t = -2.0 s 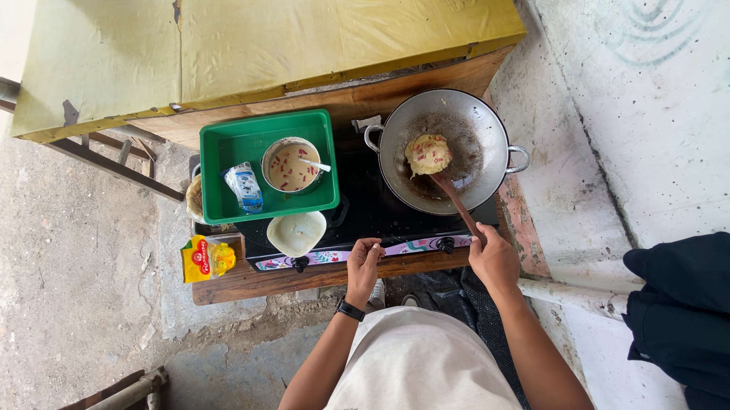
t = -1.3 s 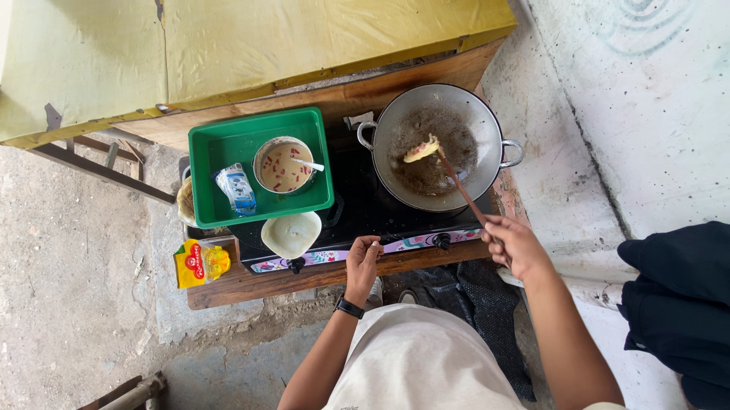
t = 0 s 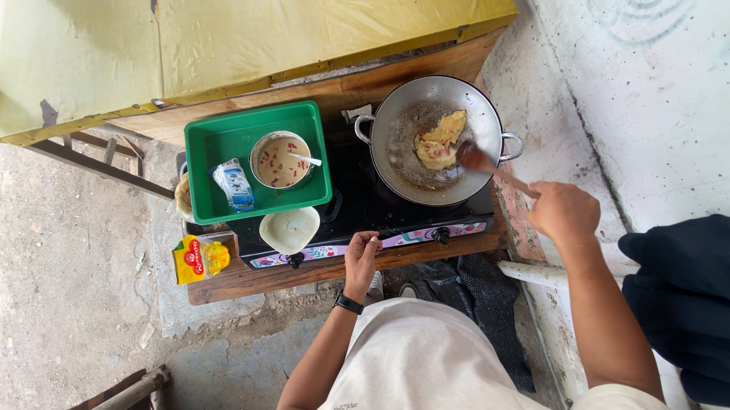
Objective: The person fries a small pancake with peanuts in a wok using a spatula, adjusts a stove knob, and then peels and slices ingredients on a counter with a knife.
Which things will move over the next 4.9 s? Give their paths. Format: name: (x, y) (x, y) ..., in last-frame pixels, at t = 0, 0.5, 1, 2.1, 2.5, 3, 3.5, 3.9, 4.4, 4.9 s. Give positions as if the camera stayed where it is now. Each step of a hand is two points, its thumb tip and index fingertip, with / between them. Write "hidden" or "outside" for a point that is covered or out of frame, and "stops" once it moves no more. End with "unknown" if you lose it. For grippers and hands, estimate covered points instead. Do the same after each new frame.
wooden spatula: (500, 173) (475, 188) (462, 185) (487, 184) (459, 187) (461, 184) (468, 170) (456, 124) (435, 123) (472, 171)
right hand: (536, 204)/(533, 187) (507, 217)/(507, 204) (486, 214)/(487, 201) (520, 212)/(520, 203) (485, 216)/(487, 205) (482, 219)/(486, 206) (492, 204)/(493, 191) (495, 136)/(486, 132) (472, 129)/(477, 122) (508, 196)/(505, 194)

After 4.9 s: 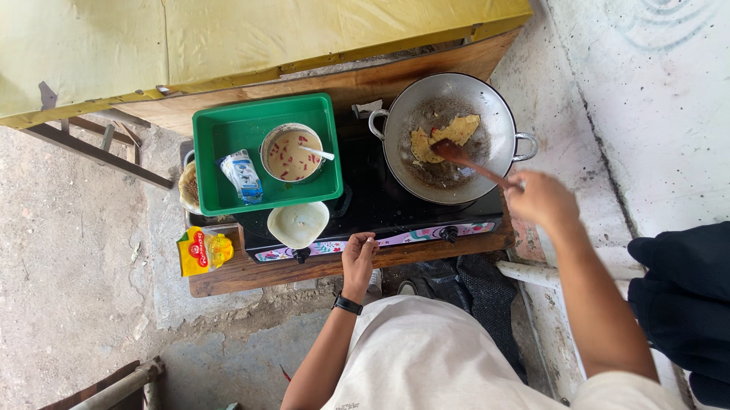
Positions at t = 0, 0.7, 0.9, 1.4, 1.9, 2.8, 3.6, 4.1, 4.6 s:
wooden spatula: (476, 169) (469, 183) (470, 178) (472, 181) (481, 149) (484, 173) (454, 191) (471, 189) (457, 188)
small yellow pancake: (443, 138) (434, 141) (437, 140) (435, 143) (428, 138) (433, 146) (436, 153) (443, 146) (434, 145)
right hand: (512, 194)/(509, 192) (493, 217)/(497, 205) (489, 216)/(493, 203) (491, 216)/(495, 202) (496, 184)/(501, 170) (511, 211)/(514, 197) (479, 225)/(482, 211) (493, 227)/(497, 217) (477, 226)/(480, 214)

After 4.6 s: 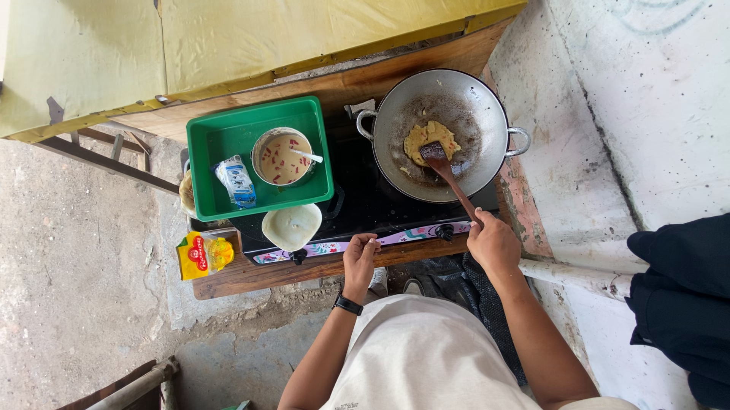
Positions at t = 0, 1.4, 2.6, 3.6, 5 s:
wooden spatula: (454, 186) (458, 183) (302, 246) (216, 216) (186, 208)
bowl of batter with white spoon: (282, 156) (282, 156) (282, 156) (282, 156) (300, 159)
left hand: (372, 240)/(375, 237) (376, 253)/(380, 251) (307, 290)/(315, 298) (174, 332)/(183, 336) (291, 210)/(283, 197)
right hand: (474, 223)/(478, 211) (477, 217)/(481, 204) (358, 284)/(355, 271) (248, 250)/(256, 229) (321, 173)/(320, 166)

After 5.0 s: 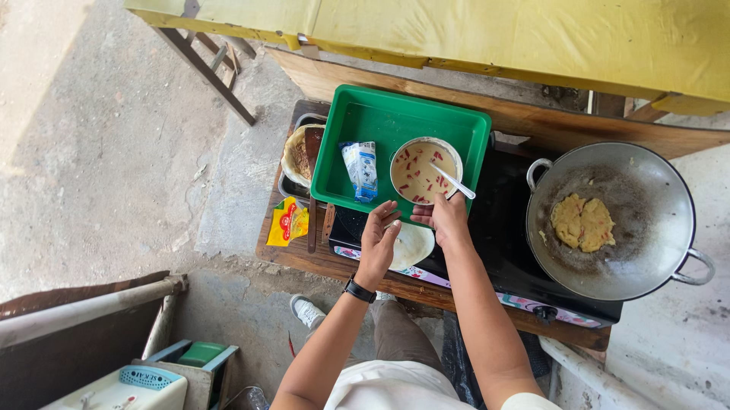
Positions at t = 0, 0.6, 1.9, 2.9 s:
bowl of batter with white spoon: (427, 172) (342, 216) outside outside
left hand: (398, 223)/(390, 203) (330, 249)/(315, 229) outside outside
right hand: (438, 193)/(436, 184) (374, 227)/(369, 215) outside outside

